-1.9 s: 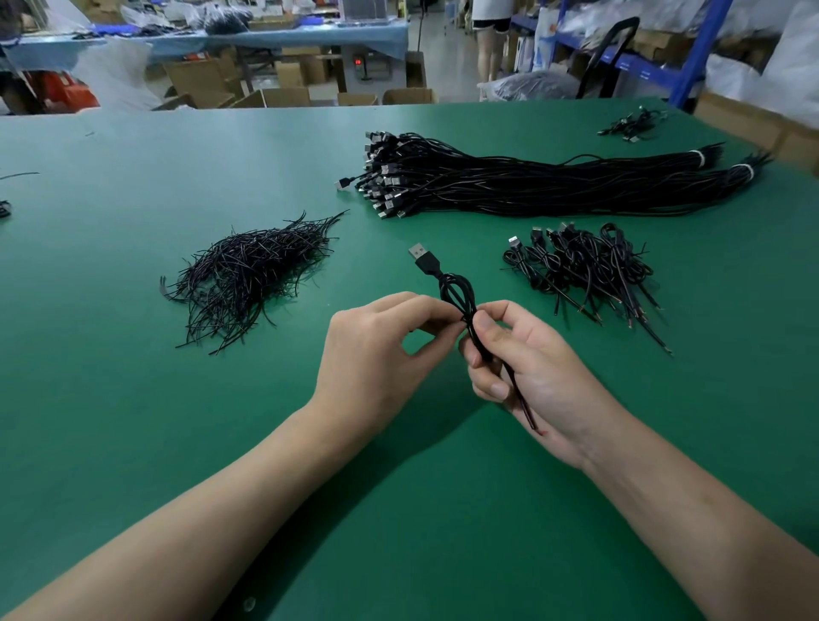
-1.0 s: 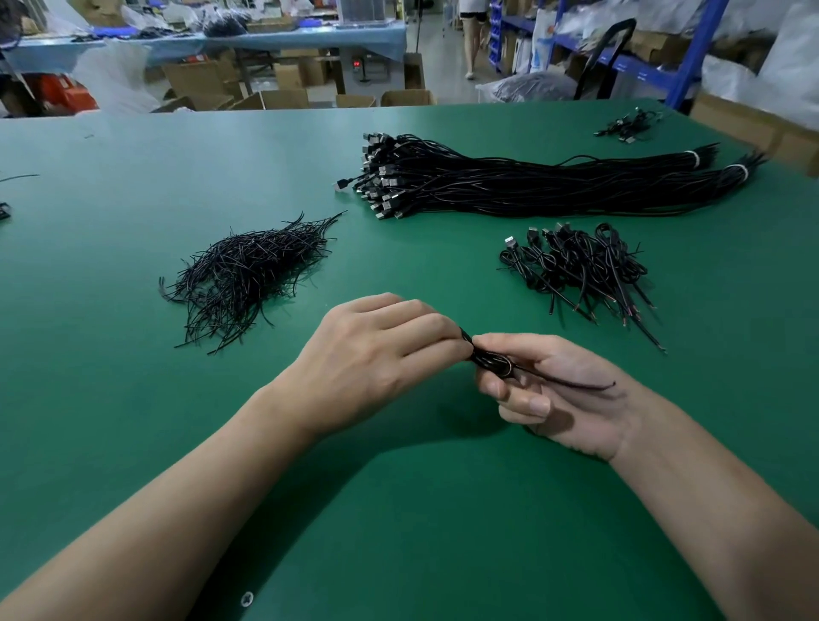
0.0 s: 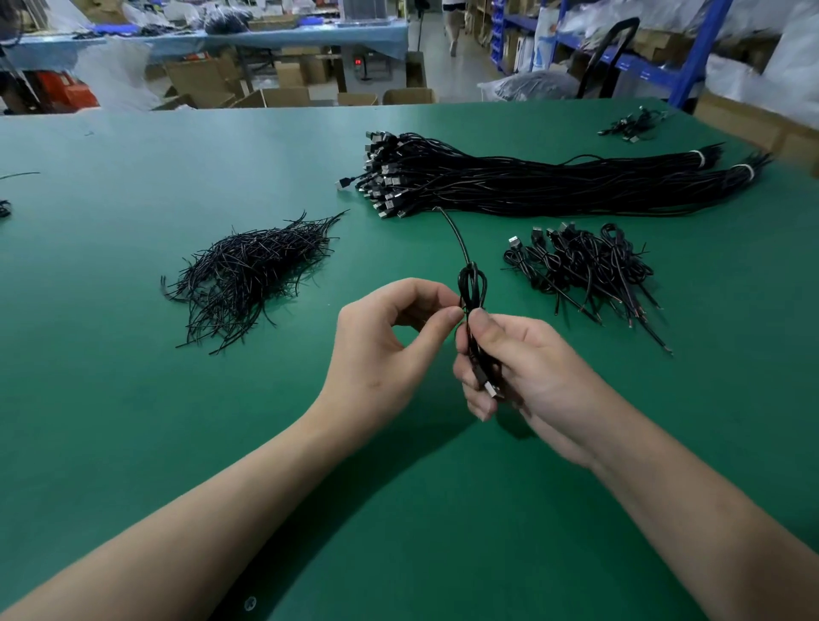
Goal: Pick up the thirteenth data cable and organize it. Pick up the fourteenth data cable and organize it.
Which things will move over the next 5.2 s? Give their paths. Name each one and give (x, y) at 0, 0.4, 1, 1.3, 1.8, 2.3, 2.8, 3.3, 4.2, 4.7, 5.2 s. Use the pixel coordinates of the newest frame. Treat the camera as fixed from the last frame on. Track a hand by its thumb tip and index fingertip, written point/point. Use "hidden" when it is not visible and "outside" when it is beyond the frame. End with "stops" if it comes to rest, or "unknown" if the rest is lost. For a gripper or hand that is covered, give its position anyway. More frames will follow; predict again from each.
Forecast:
black USB data cable: (472, 314) (481, 330) (479, 316) (486, 328) (458, 314) (475, 334) (463, 321) (486, 311) (594, 215) (582, 236) hidden
left hand: (451, 312)/(451, 310) (453, 304)/(449, 307) (455, 324)/(458, 329) (462, 307)/(456, 313) (445, 310)/(448, 314) (452, 309)/(447, 313) (446, 315)/(453, 326) (452, 315)/(451, 319) (433, 314)/(428, 294) (350, 248)/(347, 235) (401, 222)/(389, 197)
right hand: (468, 313)/(461, 353) (479, 315)/(469, 358) (453, 329)/(461, 329) (480, 301)/(464, 334) (467, 335)/(463, 290) (463, 324)/(458, 365) (464, 342)/(458, 286) (469, 312)/(459, 311) (580, 211)/(628, 249) (572, 215)/(607, 237) (480, 300)/(448, 259)

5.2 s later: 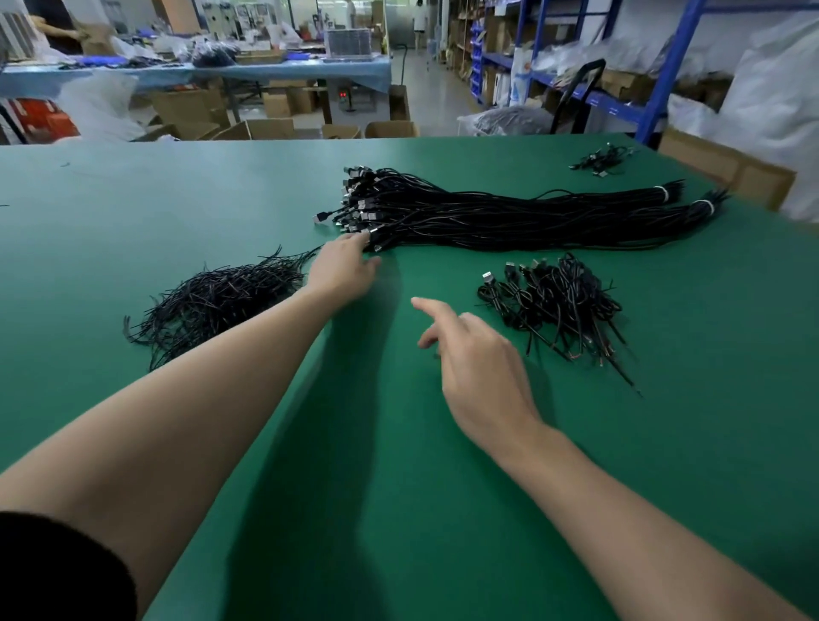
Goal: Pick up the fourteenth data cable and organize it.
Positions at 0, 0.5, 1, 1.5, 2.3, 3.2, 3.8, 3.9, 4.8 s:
black USB data cable: hidden (376, 234) (324, 201) (425, 292) (451, 308) (402, 338) (458, 391) (460, 376) (473, 377)
left hand: (376, 257)/(364, 232) (380, 242)/(371, 239) (288, 213)/(288, 206) (397, 370)/(405, 361) (394, 395)/(406, 378) (371, 342)/(388, 344) (445, 406)/(447, 398) (435, 392)/(433, 384) (450, 429)/(453, 444)
right hand: (451, 341)/(418, 299) (408, 342)/(406, 300) (414, 340)/(409, 305) (449, 291)/(408, 308) (425, 319)/(408, 333) (420, 375)/(411, 417) (465, 288)/(429, 291) (456, 304)/(426, 317) (491, 301)/(452, 292)

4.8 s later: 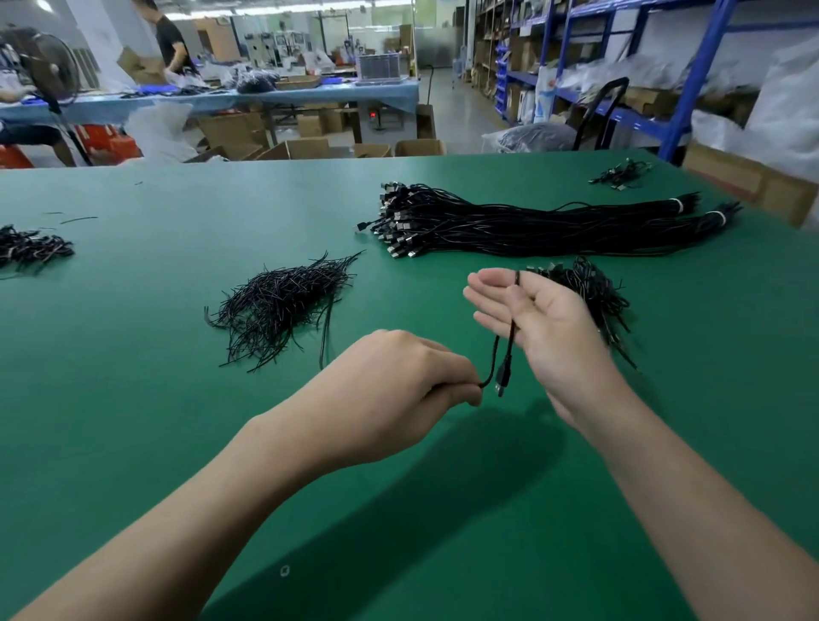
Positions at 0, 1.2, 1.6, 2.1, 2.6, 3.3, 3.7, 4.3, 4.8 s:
black USB data cable: (495, 346) (498, 325) (478, 362) (510, 268) (465, 318) (483, 371) (464, 363) (465, 375) (470, 391)
left hand: (478, 378)/(480, 394) (477, 360)/(486, 370) (466, 321)/(452, 319) (455, 311)/(479, 302) (456, 316)/(445, 318) (452, 342)/(454, 346) (442, 351)/(448, 359) (443, 346)/(441, 352) (435, 346)/(432, 349)
right hand: (510, 289)/(479, 282) (501, 283)/(473, 289) (465, 338)/(439, 370) (526, 227)/(487, 221) (466, 310)/(461, 347) (470, 346)/(453, 380) (462, 349)/(452, 375) (466, 344)/(441, 370) (457, 357)/(450, 399)

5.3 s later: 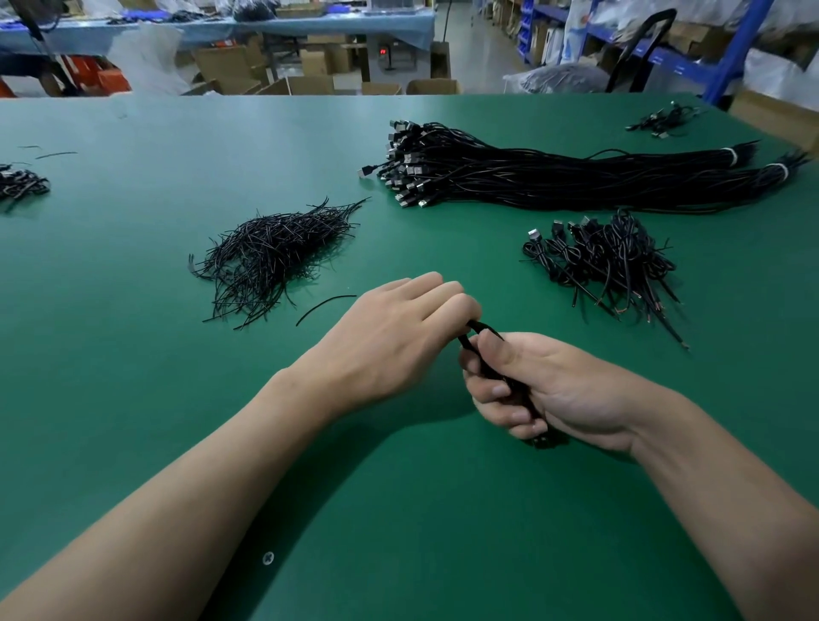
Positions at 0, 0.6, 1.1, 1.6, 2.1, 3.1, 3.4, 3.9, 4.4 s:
black USB data cable: (493, 361) (474, 335) (483, 349) (465, 274) (483, 305) (486, 318) (484, 318) (495, 310) (487, 310)
black twist tie: (322, 302) (322, 302) (322, 302) (322, 302) (322, 302) (370, 286) (470, 314) (483, 315) (481, 316)
left hand: (444, 311)/(457, 315) (464, 335)/(459, 335) (487, 356)/(454, 352) (447, 262)/(452, 313) (475, 285)/(477, 337) (356, 280)/(354, 287) (459, 311)/(466, 320) (465, 325)/(479, 316) (469, 319)/(476, 317)
right hand: (474, 328)/(474, 375) (462, 340)/(497, 349) (460, 361)/(496, 359) (513, 281)/(474, 282) (482, 283)/(464, 301) (475, 307)/(472, 335) (472, 313)/(471, 338) (490, 305)/(488, 333) (481, 306)/(488, 339)

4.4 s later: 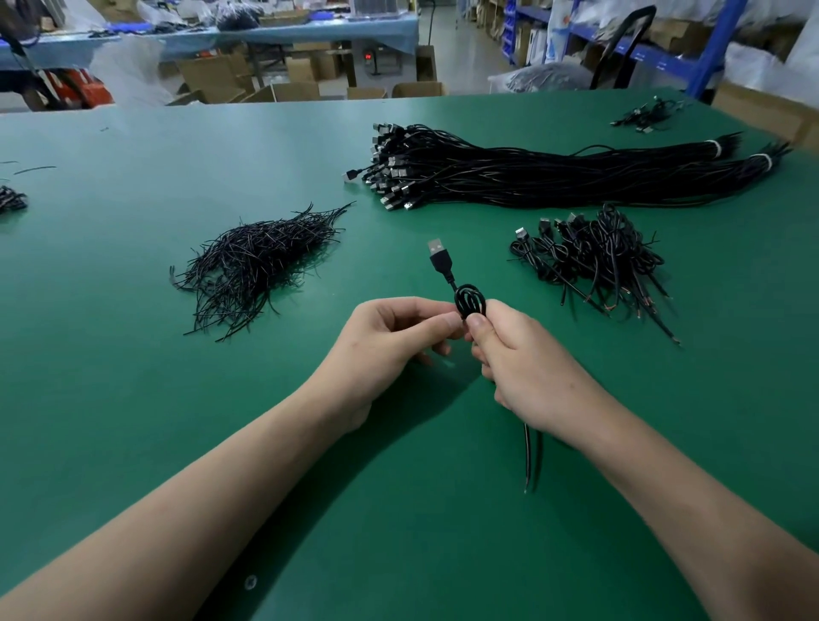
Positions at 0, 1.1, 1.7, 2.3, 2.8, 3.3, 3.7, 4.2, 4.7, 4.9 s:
black USB data cable: (472, 314) (467, 314) (463, 321) (464, 311) (458, 308) (455, 303) (445, 295) (448, 300) (441, 313) (450, 321)
black twist tie: (463, 321) (478, 334) (481, 325) (484, 316) (478, 311) (479, 305) (459, 285) (468, 294) (451, 302) (465, 309)
left hand: (454, 324)/(461, 321) (460, 327)/(467, 316) (462, 327)/(465, 323) (462, 320)/(460, 282) (473, 324)/(465, 299) (470, 308)/(467, 278) (449, 287)/(446, 245) (458, 300)/(464, 264) (447, 304)/(457, 280) (456, 312)/(466, 286)
right hand: (466, 310)/(474, 344) (463, 332)/(469, 354) (467, 338)/(451, 360) (466, 325)/(456, 345) (469, 323)/(464, 338) (456, 323)/(433, 335) (463, 301)/(431, 345) (449, 308)/(453, 343) (468, 300)/(459, 298) (475, 302)/(472, 313)

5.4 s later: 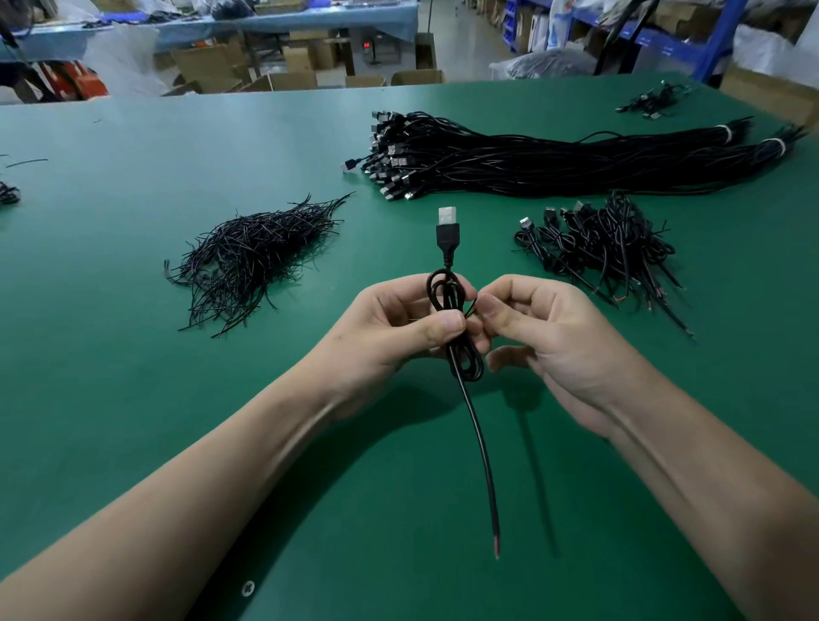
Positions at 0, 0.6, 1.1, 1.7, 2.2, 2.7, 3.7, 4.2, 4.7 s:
black USB data cable: (456, 325) (457, 325) (464, 326) (457, 318) (478, 279) (478, 294) (452, 292) (467, 291) (459, 305)
black twist tie: (471, 309) (469, 311) (476, 304) (468, 311) (486, 290) (492, 283) (474, 294) (479, 289) (476, 297)
left hand: (471, 313)/(481, 292) (468, 318)/(479, 292) (476, 335)/(476, 300) (461, 304)/(438, 272) (467, 296)/(461, 300) (466, 315)/(483, 270) (462, 303)/(470, 297) (444, 289)/(448, 253) (467, 297)/(447, 320)
right hand: (477, 303)/(471, 316) (473, 314)/(471, 321) (476, 309)/(480, 325) (474, 309)/(479, 316) (480, 287)/(477, 300) (497, 280)/(497, 293) (474, 298)/(480, 315) (487, 289)/(497, 305) (472, 304)/(486, 320)

